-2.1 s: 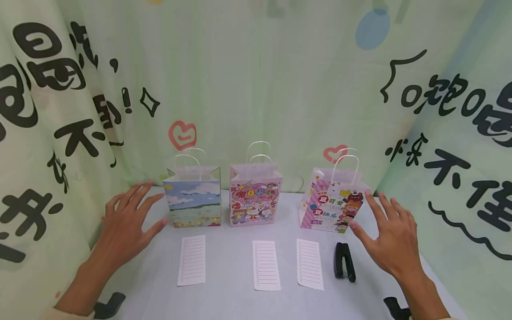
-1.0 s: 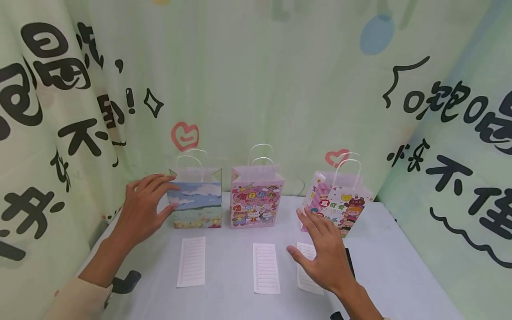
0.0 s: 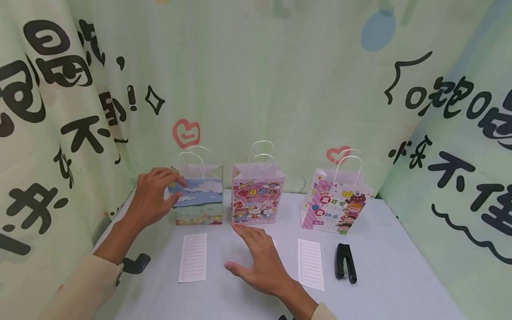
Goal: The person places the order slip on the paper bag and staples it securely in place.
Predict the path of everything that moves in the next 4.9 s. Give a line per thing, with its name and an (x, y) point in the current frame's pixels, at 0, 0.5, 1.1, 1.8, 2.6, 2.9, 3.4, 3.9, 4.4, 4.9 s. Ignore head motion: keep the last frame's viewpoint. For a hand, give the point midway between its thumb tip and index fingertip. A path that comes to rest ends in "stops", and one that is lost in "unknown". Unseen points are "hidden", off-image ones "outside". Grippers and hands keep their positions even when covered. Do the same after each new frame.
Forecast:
white lined order slip: (194, 257) (194, 257) (194, 257) (192, 257) (196, 252) (198, 241) (198, 220) (197, 208) (195, 204) (196, 202)
right hand: (236, 242) (215, 241) (202, 242) (199, 247) (208, 242) (207, 232) (206, 216) (205, 204) (204, 198) (204, 197)

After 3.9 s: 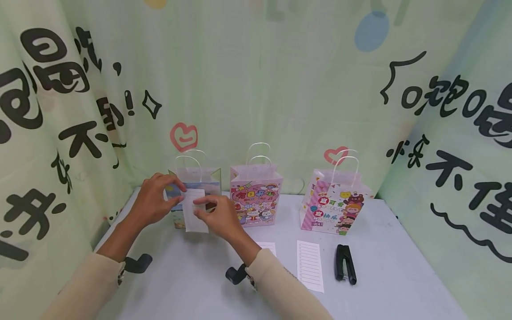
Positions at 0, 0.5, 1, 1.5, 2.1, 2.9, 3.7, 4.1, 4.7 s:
right hand: (203, 206) (202, 201) (202, 199) (210, 203) (246, 222) (302, 222) (338, 240) (343, 248) (344, 253)

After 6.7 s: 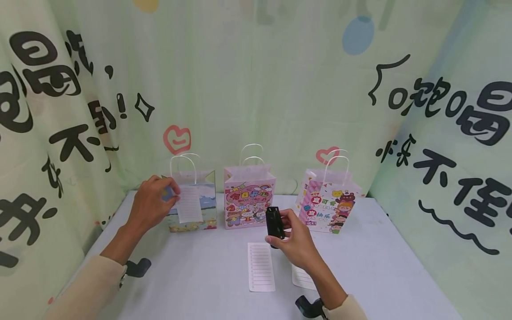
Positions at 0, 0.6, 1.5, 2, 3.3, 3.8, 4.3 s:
black stapler: (275, 226) (252, 215) (224, 201) (209, 192) (186, 180) stops
right hand: (277, 225) (256, 215) (227, 204) (213, 196) (191, 183) stops

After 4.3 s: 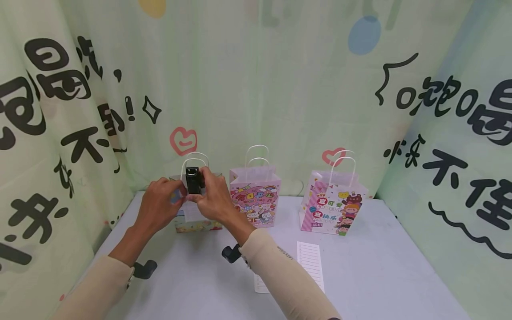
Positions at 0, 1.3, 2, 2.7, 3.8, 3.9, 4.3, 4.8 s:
black stapler: (194, 181) (213, 171) (237, 180) (259, 187) (293, 203) (294, 205) (304, 212) (316, 220)
right hand: (199, 184) (214, 175) (237, 183) (259, 190) (292, 205) (294, 206) (303, 212) (316, 220)

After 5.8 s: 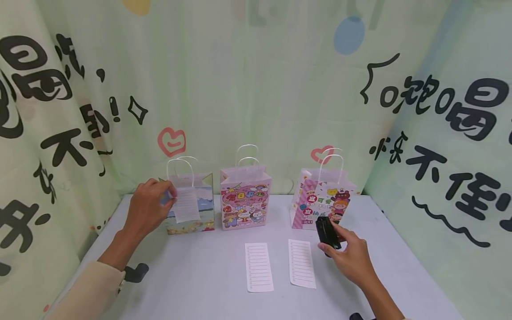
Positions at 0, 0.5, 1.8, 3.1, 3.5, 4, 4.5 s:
black stapler: (328, 235) (335, 248) (333, 254) stops
left hand: (183, 197) (183, 197) (209, 196) (242, 195) stops
right hand: (329, 229) (335, 244) (335, 250) (284, 247) (274, 251) (264, 256) (262, 256)

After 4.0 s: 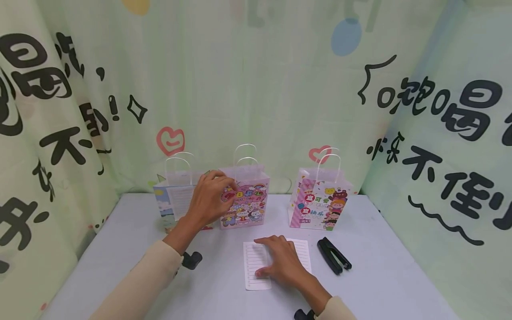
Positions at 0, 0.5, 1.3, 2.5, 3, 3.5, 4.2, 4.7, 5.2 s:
white lined order slip: (256, 265) (256, 264) (257, 263) (250, 214) (247, 203) (245, 201) (244, 198) stops
right hand: (262, 254) (261, 254) (266, 245) (262, 202) (260, 192) (259, 190) (276, 196) (305, 212) (319, 224)

